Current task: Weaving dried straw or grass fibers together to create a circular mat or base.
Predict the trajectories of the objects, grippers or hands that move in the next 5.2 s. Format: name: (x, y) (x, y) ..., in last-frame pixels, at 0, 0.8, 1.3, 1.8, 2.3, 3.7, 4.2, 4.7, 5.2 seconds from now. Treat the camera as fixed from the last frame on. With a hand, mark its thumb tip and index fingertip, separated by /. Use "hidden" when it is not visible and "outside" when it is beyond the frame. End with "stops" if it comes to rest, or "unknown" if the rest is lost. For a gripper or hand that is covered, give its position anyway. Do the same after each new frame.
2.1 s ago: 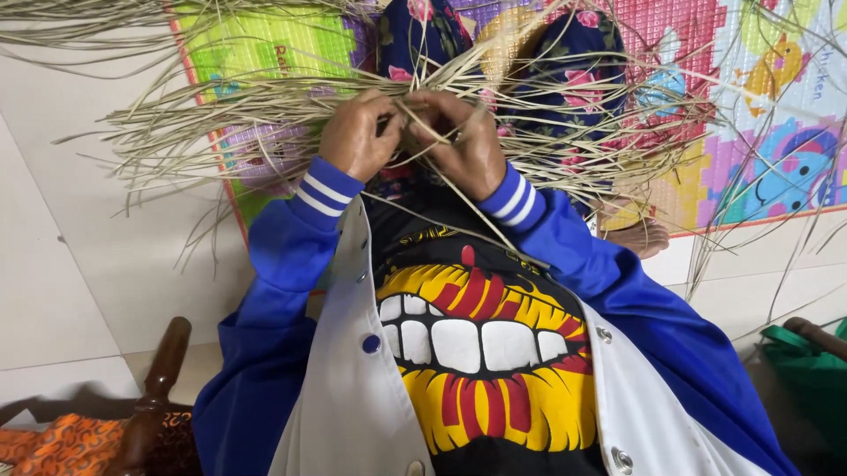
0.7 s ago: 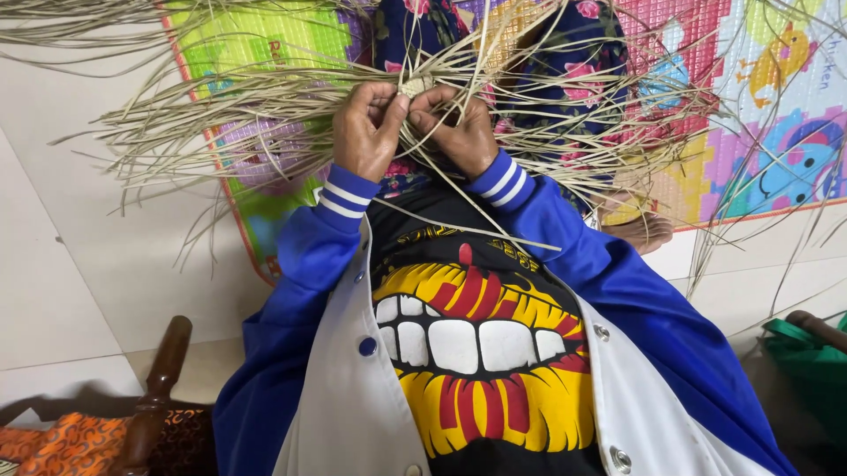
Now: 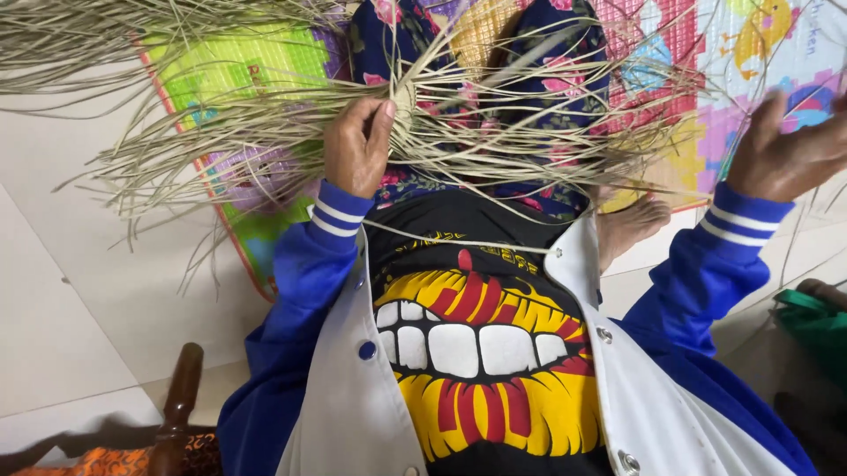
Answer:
woven straw piece with loose ends: (402, 100) (417, 93) (440, 90) (418, 113) (443, 160) (406, 219) (389, 220) stops
long tied straw bundle: (93, 29) (93, 29) (93, 29) (93, 29) (93, 29) (93, 29) outside outside outside
left hand: (393, 105)/(391, 107) (334, 125)/(313, 61) (300, 165)/(259, 57) (448, 172)/(446, 93) (398, 163)/(395, 121) (220, 3)/outside outside outside outside
right hand: (774, 89)/outside (439, 133)/(459, 137) (442, 134)/(455, 133) (402, 154)/(397, 86) (493, 177)/(494, 133) (460, 228)/(426, 174) (439, 227)/(405, 184) (444, 235)/(410, 173) (430, 194)/(420, 182)

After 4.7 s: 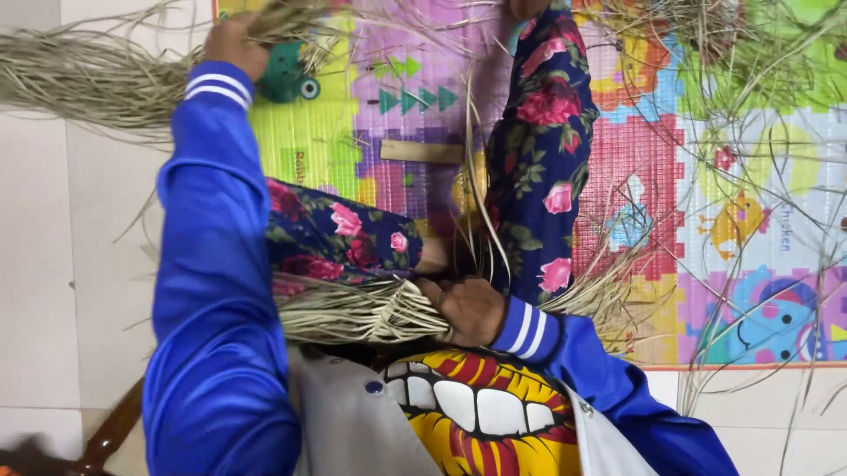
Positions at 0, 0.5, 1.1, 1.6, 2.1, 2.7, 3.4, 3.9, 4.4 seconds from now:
woven straw piece with loose ends: (401, 308) (402, 309) (408, 310) (398, 302) (388, 294) (387, 302) (405, 287) (390, 312) (430, 318)
long tied straw bundle: (126, 82) (114, 68) (88, 89) (128, 85) (153, 99) stops
flat wooden stick: (422, 152) (422, 152) (422, 152) hidden hidden hidden (478, 87) (545, 132) (545, 132)
left hand: (264, 44)/(273, 18) (214, 36)/outside (207, 41)/(205, 8) (248, 84)/(253, 51) (273, 87)/(273, 74) (400, 46)/(419, 37) (468, 120)/(474, 97) (424, 330)/(433, 215) (350, 395)/(405, 256)
right hand: (441, 331)/(424, 274) (436, 294)/(431, 283) (447, 297)/(445, 290) (433, 291)/(434, 286) (428, 282)/(430, 279) (422, 301)/(420, 285) (418, 306)/(410, 295) (431, 304)/(433, 295) (494, 292)/(486, 288)

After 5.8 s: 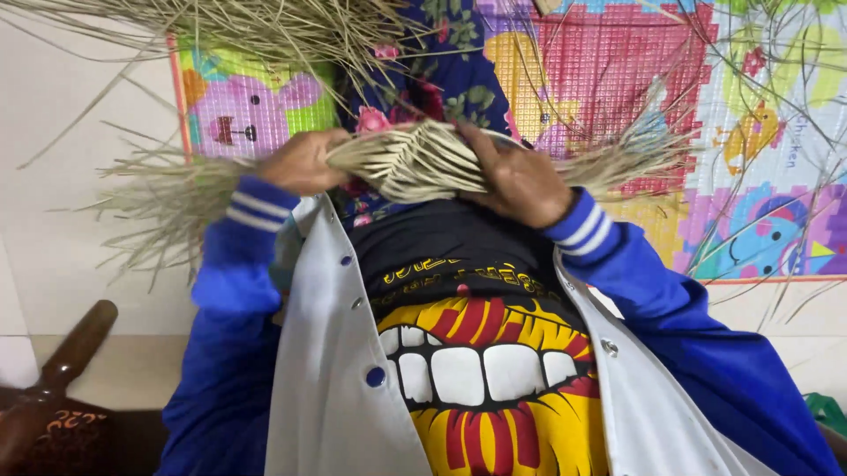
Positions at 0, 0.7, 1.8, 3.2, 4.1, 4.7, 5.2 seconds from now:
woven straw piece with loose ends: (417, 161) (402, 161) (381, 150) (369, 164) (420, 196) stops
long tied straw bundle: (245, 24) (245, 24) (245, 24) outside outside stops
single straw strand: hidden hidden hidden (379, 0) (463, 71) (492, 151) (508, 159)
left hand: (341, 178)/(351, 158) (354, 199)/(348, 173) (377, 165)/(376, 160) (293, 87)/(293, 28) (433, 86)/(432, 100) (442, 212)/(428, 239) (359, 259)/(378, 259)
right hand: (469, 204)/(466, 133) (438, 197)/(442, 155) (406, 216)/(398, 178) (406, 202)/(385, 177) (444, 139)/(434, 99) (560, 117)/(511, 104) (679, 79)/(647, 79)

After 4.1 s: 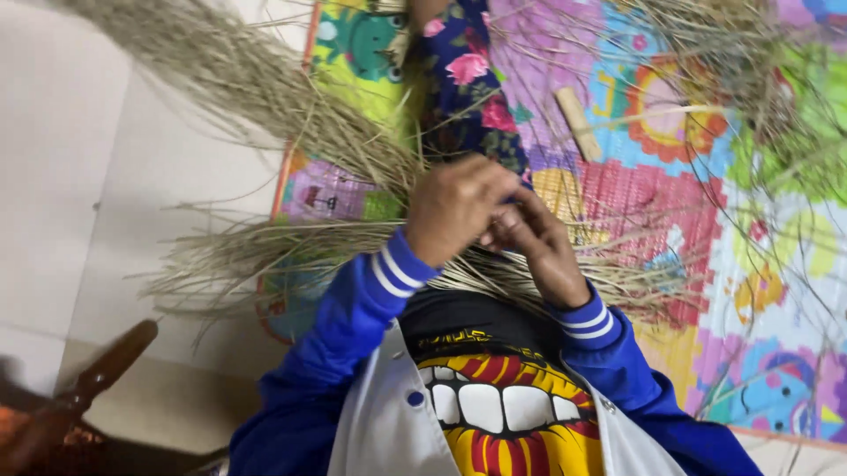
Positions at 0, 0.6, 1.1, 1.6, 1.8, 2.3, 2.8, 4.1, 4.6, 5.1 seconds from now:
woven straw piece with loose ends: (457, 264) (457, 264) (457, 264) (457, 264) (457, 264) (457, 264) (457, 264) (456, 211) (462, 216) (460, 217)
single straw strand: (529, 172) (547, 234) (560, 242) (508, 243) (500, 249) hidden hidden hidden hidden hidden
left hand: (508, 180)/(504, 189) (498, 275)/(480, 296) (435, 297)/(447, 300) (433, 259)/(427, 252) (436, 261)/(417, 278) (181, 264)/(183, 248) unknown
right hand: (504, 219)/(499, 188) (604, 217)/(565, 202) (699, 205)/(673, 201) (734, 200)/(721, 187) (741, 209)/(731, 198) (803, 228)/(785, 200) (505, 206)/(519, 180) (452, 274)/(454, 246) (502, 223)/(490, 214) (495, 233)/(471, 217)

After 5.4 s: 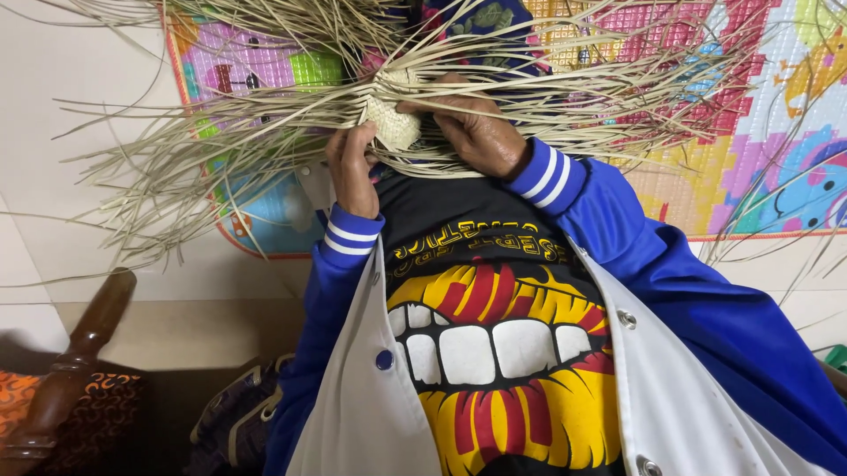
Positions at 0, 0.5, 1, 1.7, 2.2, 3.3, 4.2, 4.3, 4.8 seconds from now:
woven straw piece with loose ends: (386, 114) (386, 116) (389, 117) (381, 113) (381, 109) (391, 108) (399, 96) stops
left hand: (361, 129)/(376, 130) (363, 129)/(378, 133) (362, 130)/(376, 134) (346, 132)/(376, 120) (367, 124)/(378, 126) (372, 142)/(380, 117) (386, 122)/(379, 121) (385, 122)/(383, 123) (379, 136)/(382, 126)
right hand: (434, 118)/(402, 108) (436, 124)/(395, 111) (440, 128)/(395, 111) (440, 134)/(386, 115) (412, 152)/(389, 145) (393, 156)/(420, 151) (414, 128)/(424, 135) (406, 133)/(416, 132) (401, 139)/(389, 124)

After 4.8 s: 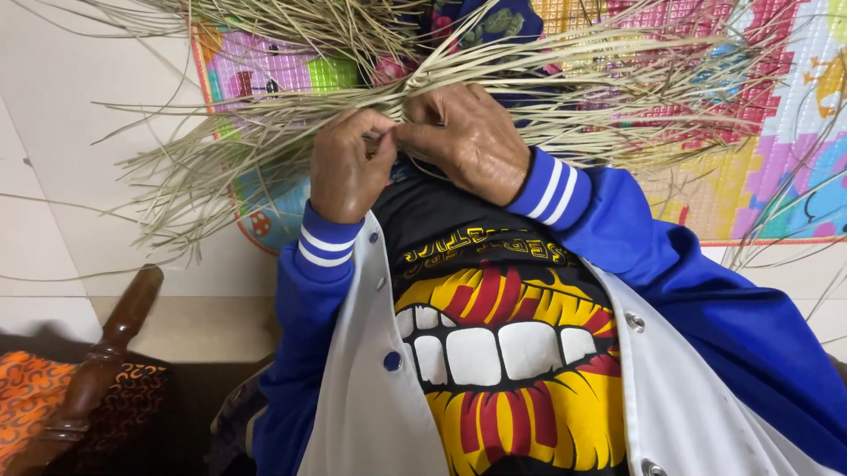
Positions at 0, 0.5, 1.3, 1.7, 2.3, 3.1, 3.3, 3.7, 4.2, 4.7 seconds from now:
woven straw piece with loose ends: (405, 103) (409, 112) (404, 107) (396, 106) (404, 110) (397, 108) (391, 107) (391, 106) (383, 107) (384, 122)
left hand: (387, 142)/(390, 133) (393, 146)/(397, 143) (403, 137)/(398, 133) (401, 140)/(402, 136) (393, 143)/(398, 137) (383, 145)/(382, 142) (388, 142)/(390, 141) (393, 145)/(393, 144) (378, 146)/(377, 148) (389, 136)/(392, 133)
right hand: (408, 145)/(396, 132) (411, 150)/(410, 144) (418, 140)/(414, 133) (409, 157)/(411, 140) (404, 145)/(411, 145) outside/(346, 34) (372, 99)/(357, 95) (390, 140)/(372, 133) (384, 130)/(377, 124) (377, 177)/(382, 165)

